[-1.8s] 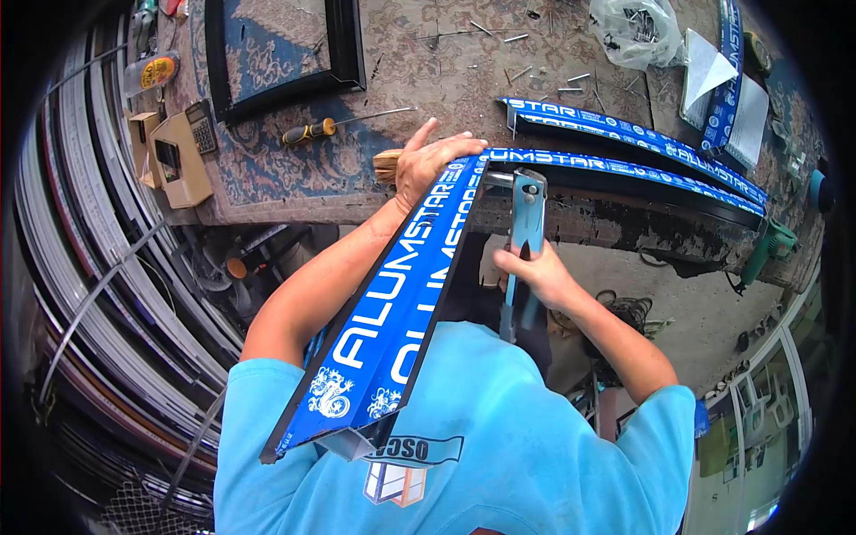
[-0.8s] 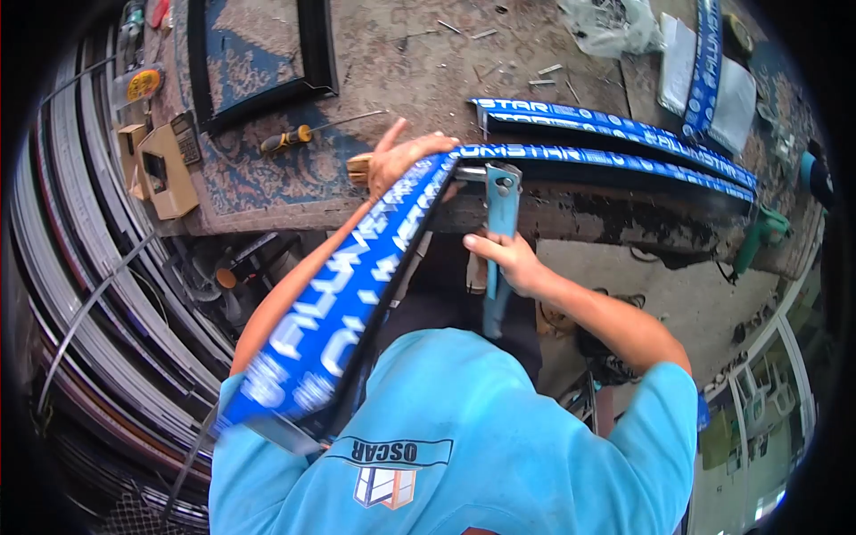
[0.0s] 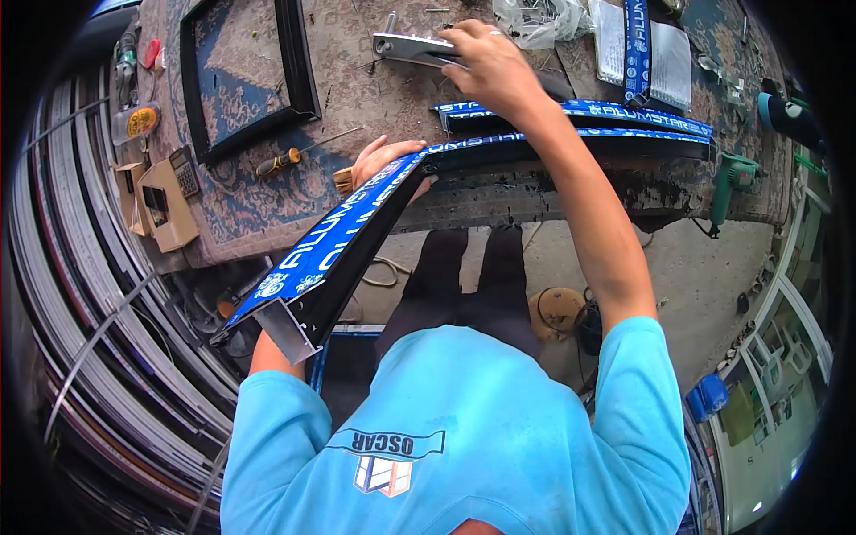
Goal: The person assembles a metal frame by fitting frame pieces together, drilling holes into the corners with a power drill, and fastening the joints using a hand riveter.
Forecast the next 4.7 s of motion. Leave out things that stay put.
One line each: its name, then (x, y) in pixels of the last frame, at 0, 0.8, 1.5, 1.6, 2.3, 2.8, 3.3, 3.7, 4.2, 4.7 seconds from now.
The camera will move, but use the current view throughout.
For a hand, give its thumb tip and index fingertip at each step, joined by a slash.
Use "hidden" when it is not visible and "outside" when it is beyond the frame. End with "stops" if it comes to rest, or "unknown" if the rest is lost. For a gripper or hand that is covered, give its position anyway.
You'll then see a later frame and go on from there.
L-shaped aluminium frame with blue film: (408, 169) (427, 162) (433, 160) (428, 161) (408, 162) stops
hand riveter: (448, 56) (471, 58) stops
green power drill: (730, 181) (730, 181) (740, 171) (744, 178) (550, 203) (536, 166) stops
right hand: (445, 65)/(445, 34) (694, 182)/(727, 186) (718, 163)/(743, 172) (728, 171)/(746, 178) (575, 210)/(557, 200) (565, 173)/(548, 172) (568, 182)/(547, 167) (569, 183)/(548, 163) (564, 190)/(545, 160) (564, 188)/(545, 159)

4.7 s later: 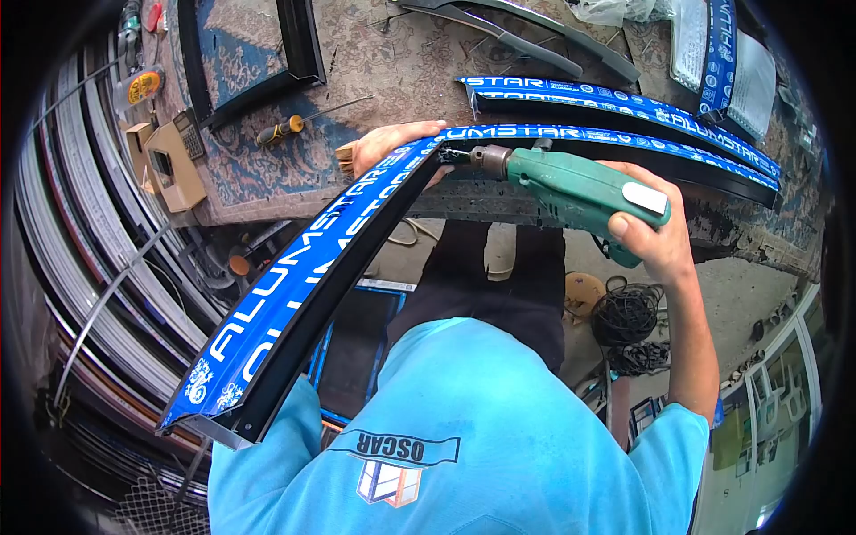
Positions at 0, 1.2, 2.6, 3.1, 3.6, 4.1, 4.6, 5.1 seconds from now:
L-shaped aluminium frame with blue film: (420, 152) (422, 151) (421, 151) (426, 150) (430, 145) (450, 147) (438, 149) (434, 154)
green power drill: (582, 191) (577, 176) (576, 177) (563, 169) (575, 173) (791, 343) (806, 243) (789, 248)
left hand: (445, 165)/(440, 125) (443, 165)/(441, 127) (445, 165)/(445, 129) (446, 166)/(445, 129) (445, 165)/(447, 129) (445, 165)/(443, 132) (444, 170)/(437, 133) (427, 148)/(435, 132)
right hand: (611, 226)/(594, 171) (611, 224)/(588, 147) (603, 222)/(585, 150) (593, 222)/(574, 150) (595, 216)/(584, 164) (783, 363)/(797, 328) (784, 211)/(807, 214) outside

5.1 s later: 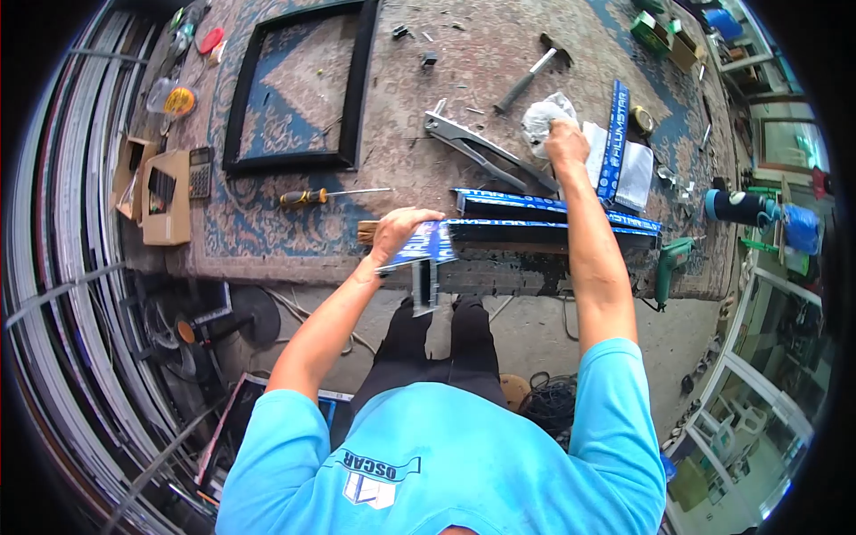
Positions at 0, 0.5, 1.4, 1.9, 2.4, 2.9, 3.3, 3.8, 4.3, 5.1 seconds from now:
hand riveter: (481, 150) (481, 150) (481, 150) (481, 150) (499, 103) (590, 384) (569, 358) (480, 280) stops
left hand: (432, 229)/(439, 218) (431, 229)/(439, 217) (441, 245)/(444, 217) (439, 242)/(443, 218) (436, 232)/(438, 219) (439, 238)/(440, 214) (443, 242)/(442, 215) stops
right hand: (554, 130)/(552, 131) (516, 175)/(512, 179) (450, 227)/(451, 226) (468, 216)/(482, 210) (490, 130)/(513, 120) (584, 385)/(597, 394) (550, 381)/(560, 383) (477, 297)/(476, 294) (480, 291)/(474, 288) (479, 291)/(473, 287)

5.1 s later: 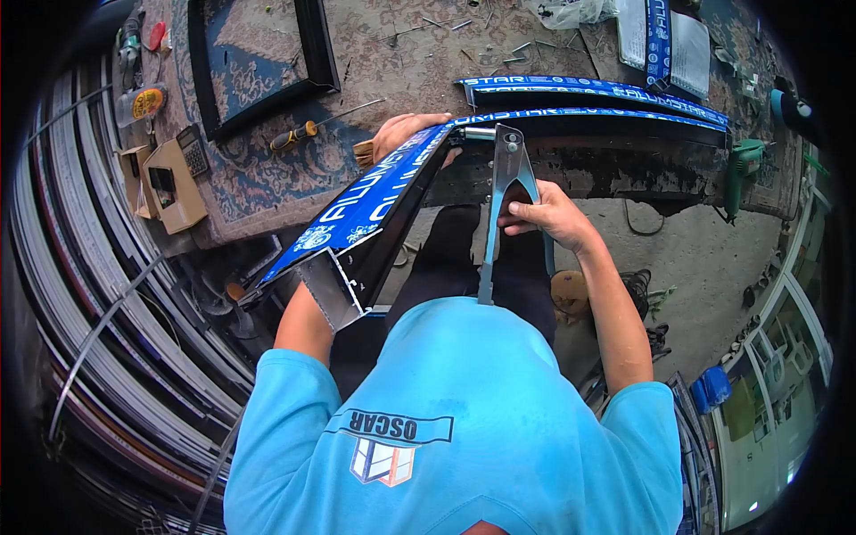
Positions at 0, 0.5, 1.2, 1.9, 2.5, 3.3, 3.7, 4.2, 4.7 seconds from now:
hand riveter: (512, 187) (515, 184) (520, 180) (493, 194) (494, 188) (542, 174) (530, 172) (527, 170) (517, 176)
right hand: (508, 205)/(502, 198) (510, 205)/(502, 198) (519, 202)/(511, 190) (532, 206)/(495, 169) (509, 189)/(467, 125) (558, 204)/(532, 177) (539, 204)/(521, 180) (538, 202)/(520, 178) (534, 207)/(516, 183)

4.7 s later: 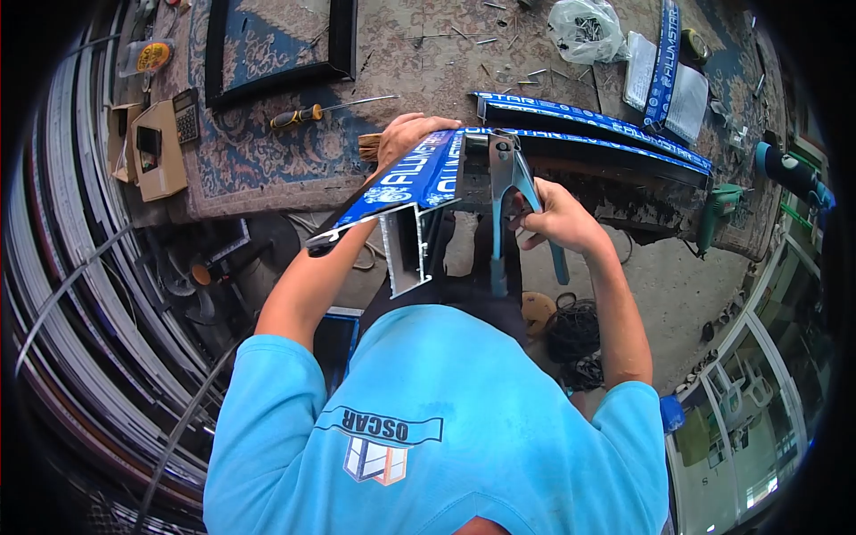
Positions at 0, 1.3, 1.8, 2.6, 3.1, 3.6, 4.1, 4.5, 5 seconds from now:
hand riveter: (514, 190) (499, 188) (496, 187) (490, 196) (502, 187) (505, 185) (496, 187) (527, 209) (474, 30)
right hand: (527, 220)/(513, 196) (479, 199)/(503, 207) (490, 191)/(481, 209) (466, 221)/(478, 229) (503, 224)/(483, 208) (508, 210)/(505, 211) (473, 198)/(475, 208) (512, 229)/(529, 227) (479, 45)/(482, 29)

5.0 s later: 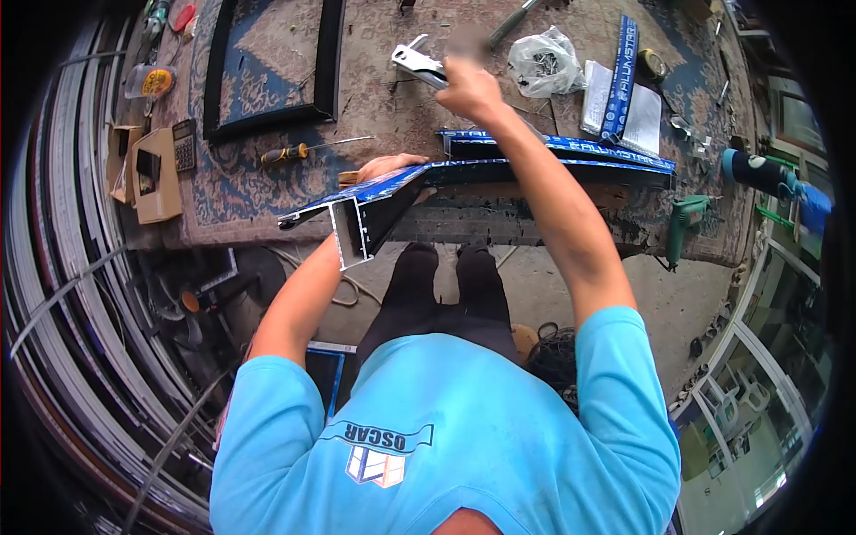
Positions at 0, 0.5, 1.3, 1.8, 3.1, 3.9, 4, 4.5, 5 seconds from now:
L-shaped aluminium frame with blue film: (417, 173) (432, 166) (547, 247) (607, 231) (633, 206) (657, 208) (657, 206) (642, 206) (630, 203)
short aluminium profile with blue film: (622, 80) (622, 80) (622, 80) (622, 80) (622, 80) (627, 78) (625, 80) (519, 26) (317, 202)
left hand: (431, 193)/(426, 163) (428, 190)/(418, 176) (538, 274)/(547, 227) (409, 258)/(409, 243) (445, 210)/(447, 179) (625, 117)/(597, 79) (622, 108)/(598, 87) (506, 63)/(502, 33) (386, 221)/(376, 174)
right hand: (445, 88)/(448, 72) (555, 166)/(544, 179) (613, 104)/(621, 111) (555, 217)/(526, 163) (550, 211)/(553, 166) (553, 193)/(551, 186) (553, 193)/(551, 186) (545, 211)/(548, 181) (550, 210)/(544, 172)

